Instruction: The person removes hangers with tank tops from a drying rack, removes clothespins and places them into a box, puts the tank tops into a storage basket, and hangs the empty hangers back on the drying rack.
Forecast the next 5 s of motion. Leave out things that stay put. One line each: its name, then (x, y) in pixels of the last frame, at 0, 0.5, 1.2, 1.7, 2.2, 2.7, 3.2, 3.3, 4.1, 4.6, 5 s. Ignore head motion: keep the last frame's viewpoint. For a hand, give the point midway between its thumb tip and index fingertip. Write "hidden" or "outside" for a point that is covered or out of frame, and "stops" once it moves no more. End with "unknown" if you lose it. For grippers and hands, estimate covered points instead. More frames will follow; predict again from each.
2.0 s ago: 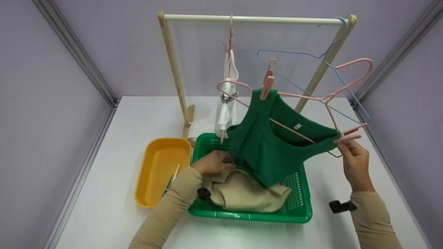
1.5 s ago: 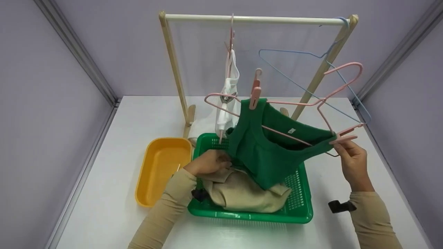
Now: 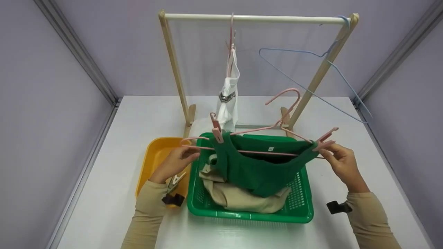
pink hanger: (267, 137) (265, 141) (258, 146) (256, 147) (252, 150) (251, 149) stops
green tank top: (262, 168) (260, 170) (254, 174) (253, 175) (251, 176) stops
pink clothespin: (217, 129) (214, 133) (208, 142) (207, 144) (204, 147) (202, 148) (201, 149) stops
pink clothespin: (325, 141) (322, 143) (313, 146) (310, 147) (306, 148) (304, 148) (302, 149) stops
left hand: (202, 151) (192, 146) (187, 142) (187, 142) (193, 144) (198, 145) (202, 147) (203, 148) (204, 152) stops
right hand: (316, 147) (314, 149) (308, 153) (306, 155) (303, 156) (302, 157) stops

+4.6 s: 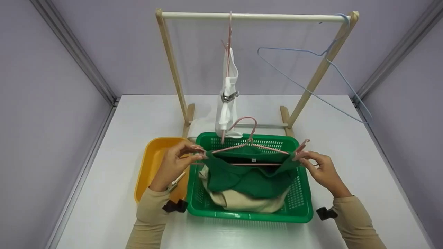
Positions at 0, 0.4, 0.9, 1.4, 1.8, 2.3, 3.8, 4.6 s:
pink clothespin: (199, 151) (198, 152) (196, 149) (191, 146) (189, 143) (185, 140) (165, 155) (168, 164)
left hand: (202, 153) (200, 153) (195, 148) (192, 145) (191, 144) (188, 140) (173, 157) (167, 163)

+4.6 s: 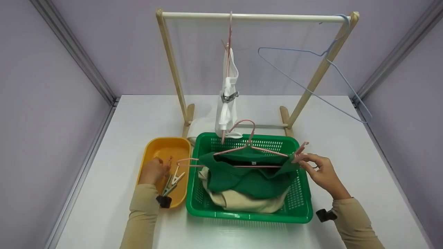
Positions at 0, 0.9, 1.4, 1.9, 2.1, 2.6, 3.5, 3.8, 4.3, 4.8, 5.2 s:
green tank top: (249, 177) (249, 177) (249, 177) (249, 177) (249, 177) (250, 177) (253, 179) (256, 182) (244, 169) stops
left hand: (167, 163) (171, 157) (178, 150) (190, 148) (198, 151) (216, 158) (255, 166) (268, 167) (281, 163) (291, 157) (297, 151)

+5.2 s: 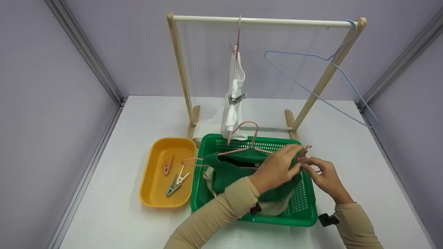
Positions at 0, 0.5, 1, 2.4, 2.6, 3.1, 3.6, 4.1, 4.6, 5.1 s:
green tank top: (246, 172) (245, 170) (245, 170) (245, 171) (245, 171) (244, 172) (242, 173) (259, 188) (257, 182) (254, 179)
pink clothespin: (304, 155) (303, 156) (304, 159) (303, 161) (303, 162) (298, 162) (289, 162) (276, 166) (257, 164) (238, 163)
left hand: (302, 154) (307, 156) (306, 159) (307, 161) (307, 162) (304, 164) (295, 166) (282, 168) (262, 168) (243, 168)

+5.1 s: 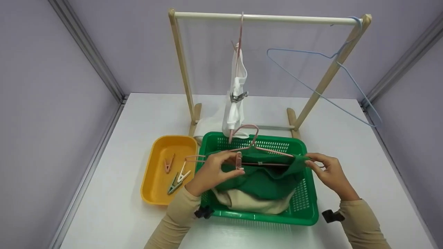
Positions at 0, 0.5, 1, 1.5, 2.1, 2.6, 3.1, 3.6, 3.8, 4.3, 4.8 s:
pink clothespin: (239, 161) (220, 163) (204, 161) (187, 160) (169, 161) (166, 174) (167, 178) (167, 179) (168, 179) (168, 179) hidden
left hand: (244, 166) (225, 167) (210, 163) (194, 161) (179, 162) (172, 173) (168, 176) (167, 173) (168, 171) (177, 156) (188, 150)

